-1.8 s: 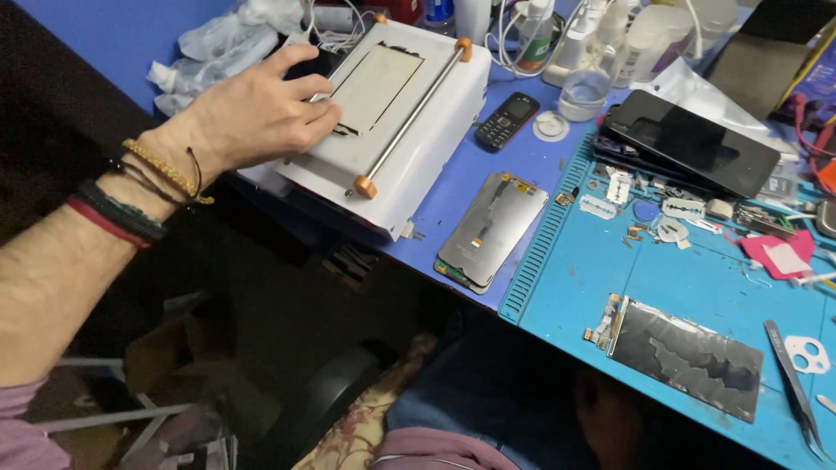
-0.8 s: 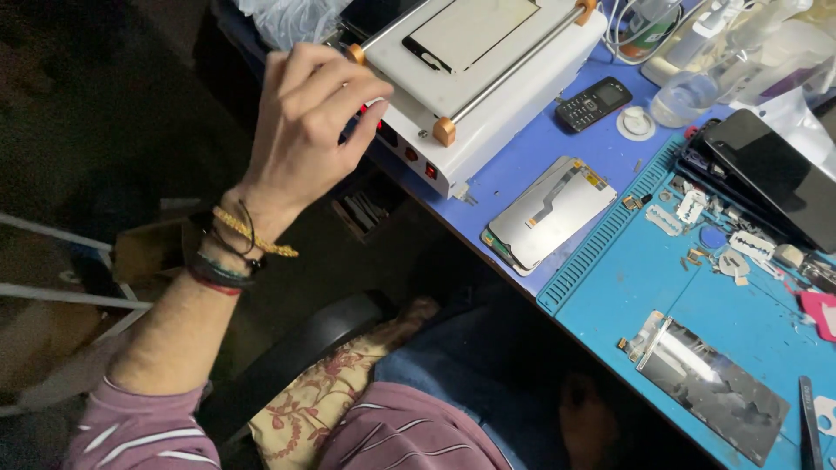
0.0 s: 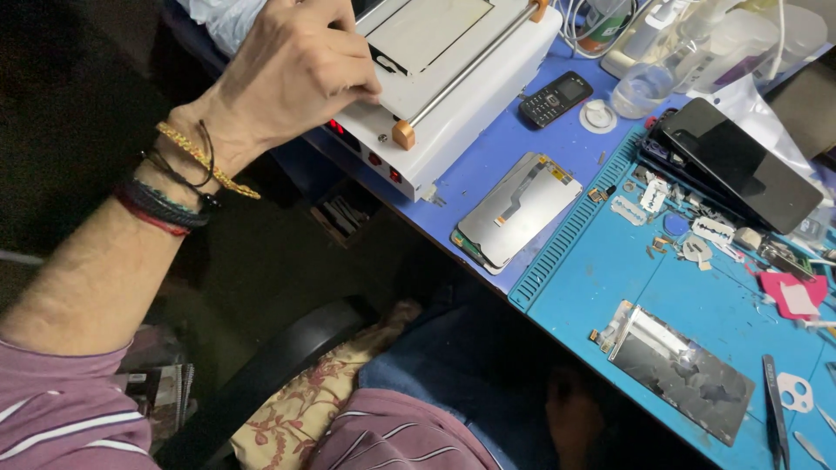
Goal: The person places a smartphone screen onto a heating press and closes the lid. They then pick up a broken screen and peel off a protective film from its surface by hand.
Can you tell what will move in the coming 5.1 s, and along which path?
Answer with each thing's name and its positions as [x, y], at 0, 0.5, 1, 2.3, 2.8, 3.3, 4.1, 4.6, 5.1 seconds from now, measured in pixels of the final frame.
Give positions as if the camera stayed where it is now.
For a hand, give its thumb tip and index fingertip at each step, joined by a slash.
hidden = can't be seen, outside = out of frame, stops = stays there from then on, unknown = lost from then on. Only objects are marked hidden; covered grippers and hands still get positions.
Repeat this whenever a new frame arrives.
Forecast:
white screen panel with black edges: [428, 29] [415, 37] [400, 43] hidden hidden [460, 44] outside outside outside
translucent white silicone mat: [428, 50] [420, 57] [402, 63] [430, 73] [430, 73] [430, 73] [430, 73] hidden hidden
left hand: [382, 81]/[371, 86] [353, 64]/[349, 76] [344, 64]/[327, 62] unknown
right hand: [555, 381]/[560, 395] [556, 387]/[562, 389] [555, 377]/[561, 381] [550, 380]/[563, 380] [555, 377]/[563, 379] [553, 390]/[557, 398] outside outside outside

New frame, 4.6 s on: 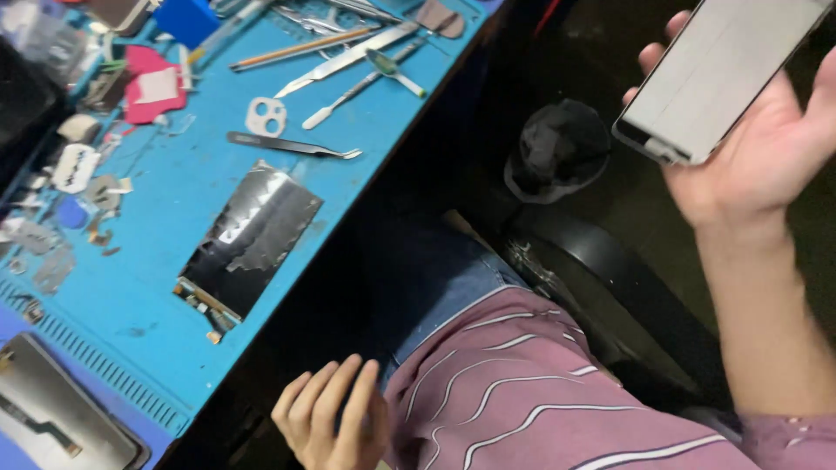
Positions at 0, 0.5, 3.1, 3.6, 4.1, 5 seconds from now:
white screen panel with black edges: [725, 72] [594, 138] hidden hidden hidden hidden
left hand: [366, 377]/[376, 363] [361, 374]/[369, 360] outside unknown
right hand: [831, 56]/[701, 15] [670, 173]/[658, 189] unknown

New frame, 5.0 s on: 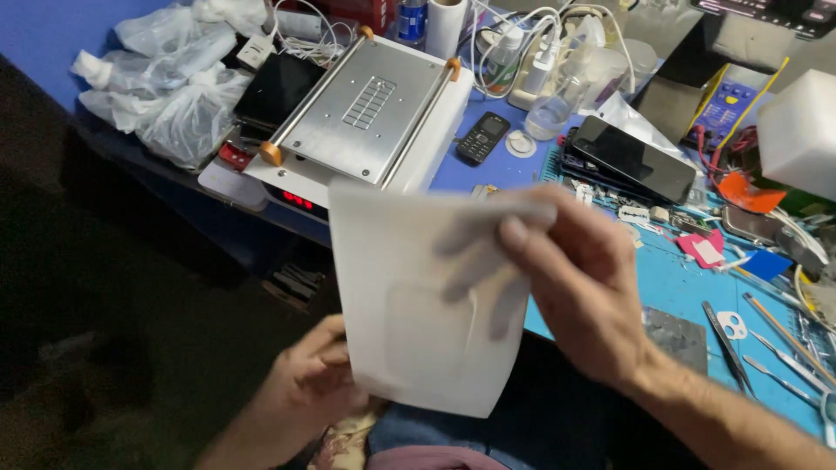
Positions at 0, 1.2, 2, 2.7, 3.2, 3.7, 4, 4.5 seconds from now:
translucent white silicone mat: [435, 300] [380, 111] [372, 148] [357, 115] stops
black curved tweezers: [726, 347] [726, 347] [726, 347] [726, 347] [726, 347] [726, 347] [757, 361] outside
left hand: [364, 384]/[368, 318] [318, 165]/[281, 90] [452, 109]/[463, 57] [444, 181]/[451, 131] [459, 417]/[464, 403] [673, 412]/[685, 414] [697, 344]/[698, 288] [685, 357]/[696, 270]
right hand: [503, 230]/[479, 223] [608, 420]/[595, 401] [543, 443]/[530, 444] [572, 442]/[556, 438] [682, 436]/[661, 422] [798, 369]/[811, 360] [783, 359]/[797, 346] outside

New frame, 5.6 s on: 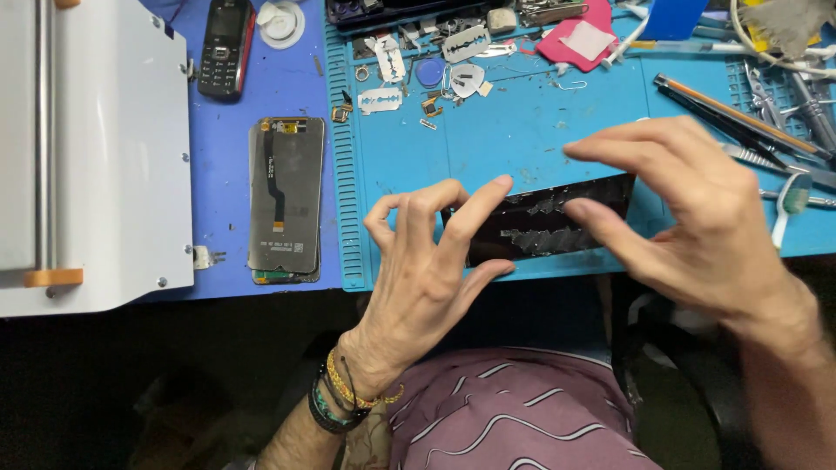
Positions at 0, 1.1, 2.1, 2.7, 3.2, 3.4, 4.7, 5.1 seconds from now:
broken black screen with patchy film: [542, 222] [552, 130] [544, 156] [545, 149] [552, 148] [554, 150] [567, 152] [567, 151]
left hand: [508, 261]/[497, 185] [500, 156]/[508, 150] [502, 168]/[500, 168] [509, 157]/[510, 146] [505, 158]/[499, 146] stops
right hand: [573, 203]/[574, 151] [606, 156]/[600, 132] [593, 155]/[596, 143] [615, 74]/[604, 73] [621, 76]/[610, 81] [622, 80]/[615, 86] [648, 81]/[618, 100] [635, 78]/[621, 99]

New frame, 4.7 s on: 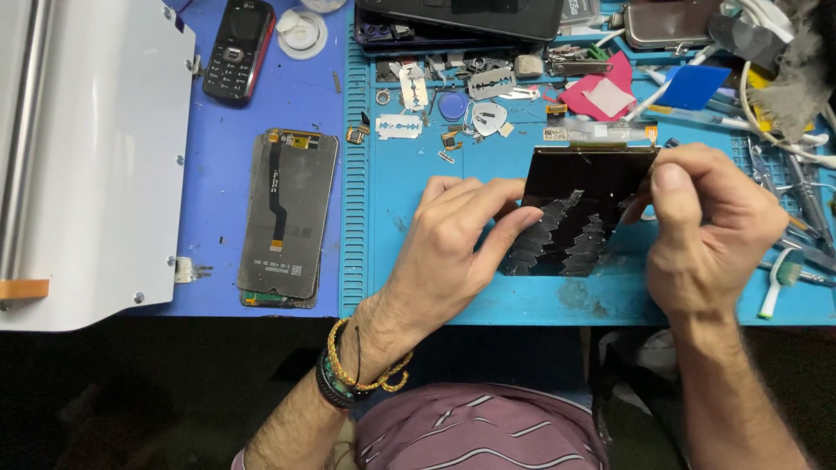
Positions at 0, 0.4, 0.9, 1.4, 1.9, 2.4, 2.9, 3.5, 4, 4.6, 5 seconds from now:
right hand: [674, 163]/[641, 174] [662, 157]/[644, 174] [656, 169]/[638, 177] [665, 162]/[628, 173] [648, 153]/[638, 162] [663, 147]/[637, 172] [657, 160]/[628, 181] [641, 172]/[629, 174] [636, 180]/[628, 181] [636, 198]/[629, 206] [622, 205]/[627, 200]

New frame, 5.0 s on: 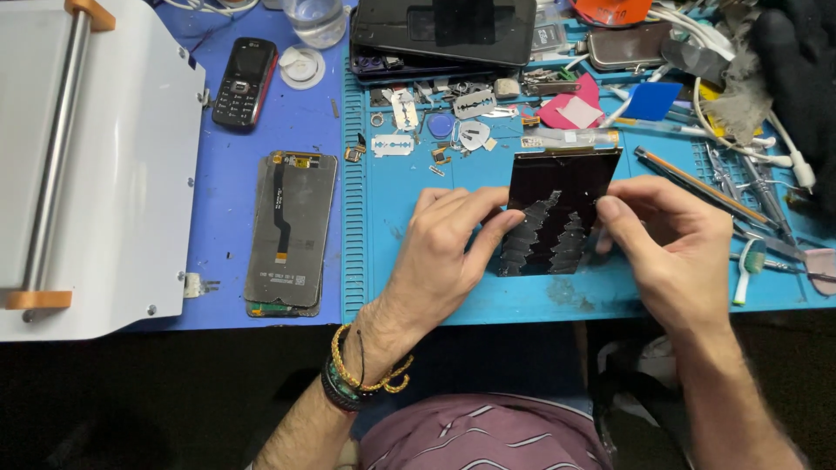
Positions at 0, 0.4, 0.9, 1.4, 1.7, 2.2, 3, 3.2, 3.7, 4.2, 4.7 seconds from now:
right hand: [597, 203]/[601, 199] [600, 204]/[601, 204] [615, 195]/[605, 203] [602, 191]/[602, 203] [616, 185]/[609, 208] [591, 181]/[596, 203] [601, 191]/[596, 196] [599, 204]/[594, 199] [598, 213]/[598, 205] [608, 200]/[602, 211] [597, 200]/[596, 212]

